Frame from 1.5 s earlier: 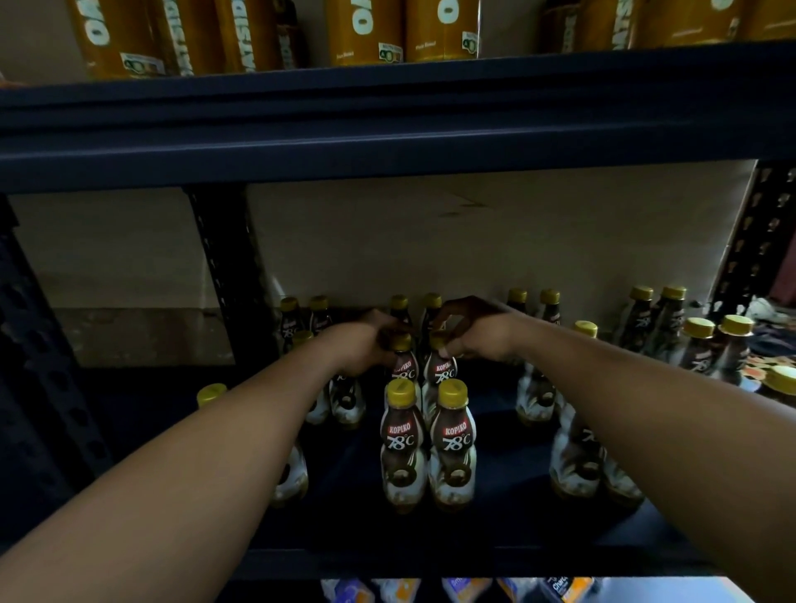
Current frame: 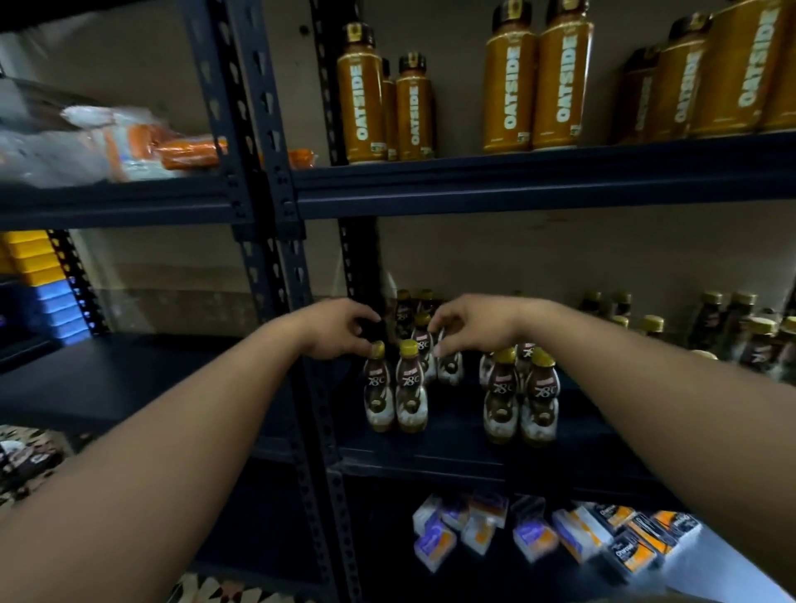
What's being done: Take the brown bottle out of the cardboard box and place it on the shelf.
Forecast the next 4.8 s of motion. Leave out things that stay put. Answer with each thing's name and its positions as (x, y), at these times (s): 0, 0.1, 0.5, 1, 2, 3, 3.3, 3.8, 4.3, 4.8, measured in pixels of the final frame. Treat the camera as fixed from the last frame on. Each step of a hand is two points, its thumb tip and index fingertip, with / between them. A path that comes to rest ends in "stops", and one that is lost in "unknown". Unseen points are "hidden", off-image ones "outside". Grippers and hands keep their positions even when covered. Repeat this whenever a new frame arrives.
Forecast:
left hand: (381, 353)/(378, 319) (378, 365)/(378, 323) (382, 374)/(387, 343) (379, 368)/(392, 338) (382, 369)/(392, 338) (383, 368)/(393, 335) (383, 368)/(393, 336) (382, 368)/(392, 335) (401, 309)/(401, 303) (426, 333)/(421, 317)
right hand: (433, 352)/(428, 330) (420, 368)/(415, 341) (405, 378)/(397, 342) (409, 369)/(400, 345) (409, 369)/(402, 342) (408, 369)/(407, 346) (407, 370)/(407, 346) (408, 369)/(407, 345) (420, 313)/(429, 310) (448, 330)/(454, 313)

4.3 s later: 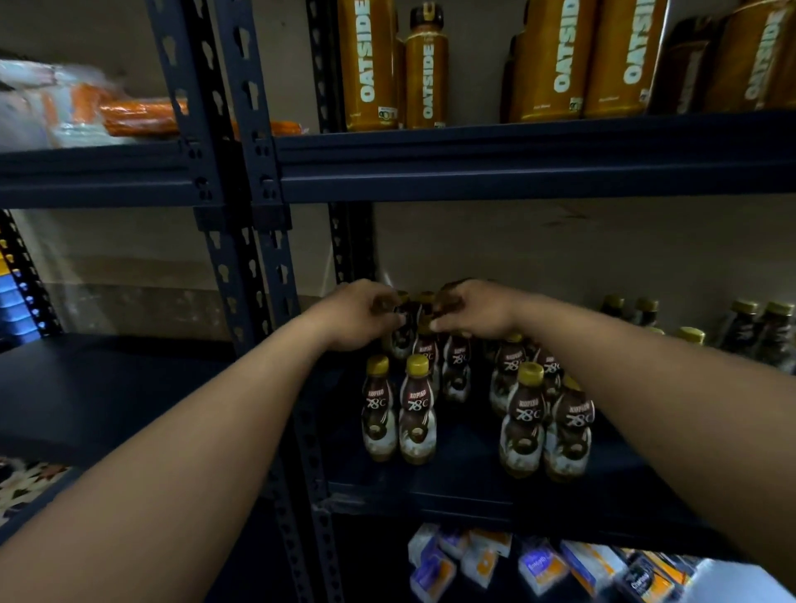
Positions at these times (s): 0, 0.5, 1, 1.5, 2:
brown Kopiko bottle with yellow cap: (425, 351) (429, 354) (411, 352) (394, 357) (394, 357)
brown Kopiko bottle with yellow cap: (456, 364) (458, 351) (451, 349) (430, 343) (430, 345)
left hand: (405, 318)/(404, 310) (431, 344)/(423, 325) (406, 345)/(405, 301) (392, 339)/(380, 317) (393, 338)/(380, 313)
right hand: (428, 324)/(438, 319) (457, 341)/(461, 320) (448, 336)/(443, 319) (425, 336)/(421, 314) (423, 337)/(420, 317)

